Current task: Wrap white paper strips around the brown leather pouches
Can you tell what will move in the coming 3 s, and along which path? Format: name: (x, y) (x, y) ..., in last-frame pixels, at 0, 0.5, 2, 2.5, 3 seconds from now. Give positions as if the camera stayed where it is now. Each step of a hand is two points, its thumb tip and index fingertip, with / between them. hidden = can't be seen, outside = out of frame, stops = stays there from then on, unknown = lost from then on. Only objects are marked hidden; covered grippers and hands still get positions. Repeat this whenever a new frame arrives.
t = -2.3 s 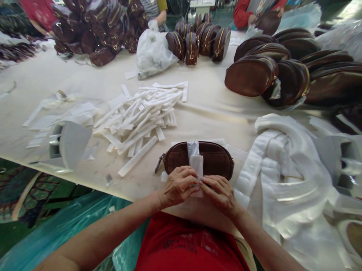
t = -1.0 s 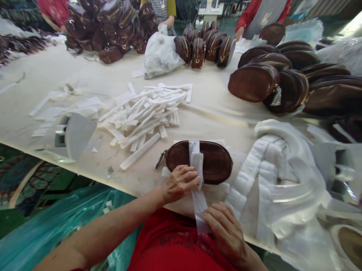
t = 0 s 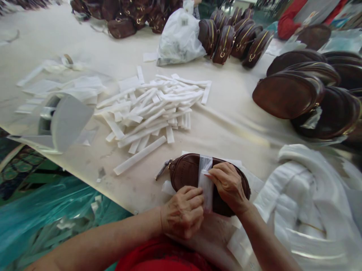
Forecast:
wide translucent white paper strip: (205, 178) (205, 167) (214, 172) (214, 173) (206, 169)
left hand: (203, 218)/(200, 215) (211, 198)/(214, 187) (213, 200)/(221, 189) (214, 200)/(218, 190) (211, 197)/(213, 186)
right hand: (209, 173)/(208, 178) (209, 171)/(209, 176) outside outside unknown

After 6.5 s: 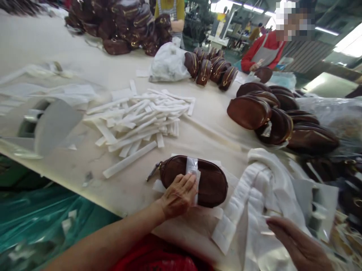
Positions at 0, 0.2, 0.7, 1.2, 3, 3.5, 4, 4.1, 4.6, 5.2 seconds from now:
brown leather pouch: (194, 181) (194, 182) (199, 185) (199, 183) outside stops
wide translucent white paper strip: (192, 167) (191, 168) (191, 170) (191, 168) outside stops
brown leather pouch: (279, 127) (279, 127) (279, 127) (279, 127) (279, 127) (279, 126) (302, 125) (305, 127) (198, 179) (202, 180)
right hand: (258, 221)/(253, 216) (211, 180)/(209, 187) (191, 170)/(189, 165) (197, 157)/(198, 157) (323, 177)/(316, 177) (290, 123)/(295, 120) (318, 126)/(318, 132) (328, 129)/(327, 135) (220, 189)/(220, 177) (225, 191)/(217, 187)

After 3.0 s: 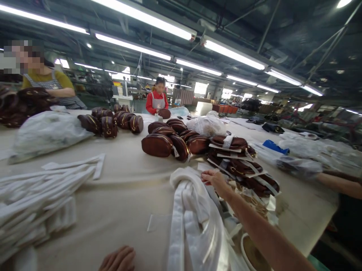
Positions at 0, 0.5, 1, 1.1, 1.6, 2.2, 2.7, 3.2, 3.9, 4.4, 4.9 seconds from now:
brown leather pouch: (180, 148) (180, 148) (185, 144) (182, 148) outside outside outside outside outside outside outside
right hand: (203, 176)/(202, 177) (182, 145)/(184, 141) (189, 143)/(193, 145) (186, 147)/(191, 149) outside/(111, 263) outside outside outside/(111, 264) outside outside outside

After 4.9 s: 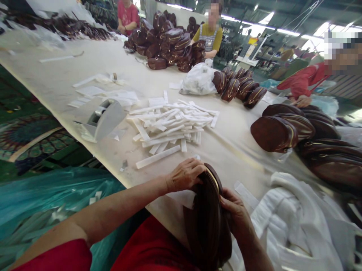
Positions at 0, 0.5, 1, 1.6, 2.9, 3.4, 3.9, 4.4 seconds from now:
brown leather pouch: (207, 216) (214, 216) (221, 215) (211, 208) (207, 205) (226, 216) (222, 214) (220, 213)
narrow white strip: (158, 157) (158, 157) (158, 157) (158, 157) (161, 153) (238, 206) (237, 208) (229, 197)
left hand: (205, 180)/(207, 174) (204, 179)/(202, 183) (206, 194)/(214, 187) (212, 201)/(204, 202) (157, 155)/(157, 154) (223, 198)/(217, 198) (225, 207)/(225, 202) (216, 210)/(227, 191)
right hand: (219, 198)/(215, 191) (221, 193)/(218, 190) (219, 190)/(214, 189) (230, 215)/(227, 211) (222, 207)/(221, 197) (230, 213)/(264, 217) (228, 212)/(238, 205) (225, 209)/(232, 192)

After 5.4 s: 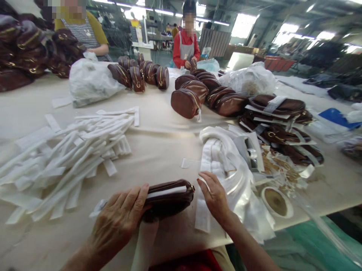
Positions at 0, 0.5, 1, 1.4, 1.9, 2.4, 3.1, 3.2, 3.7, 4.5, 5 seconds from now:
brown leather pouch: (157, 201) (158, 202) (158, 202) (155, 201) (154, 203) (157, 209) (162, 210) (163, 211) (147, 202) (158, 190) (159, 191)
narrow white strip: (158, 193) (158, 194) (158, 195) (154, 193) (149, 196) (147, 203) (150, 206) (147, 210) (122, 173) (152, 168) hidden
wide translucent white paper strip: hidden hidden hidden hidden (193, 167) (137, 180) (144, 188) (141, 187) (127, 160) (160, 240) (151, 156)
right hand: (201, 184)/(197, 177) (277, 196)/(276, 196) (205, 163)/(204, 165) (196, 176)/(196, 178) (189, 156)/(192, 160) (149, 188)/(141, 192) (157, 190)/(154, 189) (157, 190)/(155, 191) (154, 243)/(160, 239) (168, 168)/(168, 162) (153, 163)/(159, 161)

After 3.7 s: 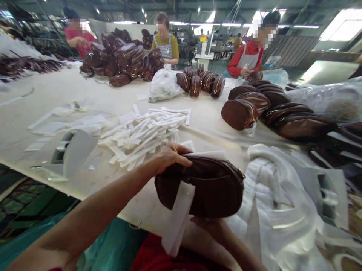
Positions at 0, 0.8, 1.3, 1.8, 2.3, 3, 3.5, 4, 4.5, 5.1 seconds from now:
narrow white strip: (201, 154) (206, 163) hidden hidden hidden hidden hidden hidden hidden hidden
wide translucent white paper strip: (187, 148) (191, 226) (199, 152) (201, 155) (198, 170) (198, 169) (199, 171) stops
left hand: (194, 167)/(196, 158) (200, 168)/(203, 163) (200, 168)/(197, 162) (199, 171)/(198, 167) (195, 168)/(197, 167) (193, 190)/(200, 185) (197, 194)/(202, 189) (195, 194)/(201, 187) (194, 196)/(200, 186) (192, 198)/(199, 199)
right hand: (191, 223)/(192, 224) (215, 167)/(215, 163) (200, 158)/(205, 159) (200, 163)/(201, 164) (200, 174)/(199, 176) (202, 173)/(203, 177) (202, 179)/(198, 181) (206, 188)/(197, 184) (207, 196)/(194, 187) (200, 206)/(197, 189)

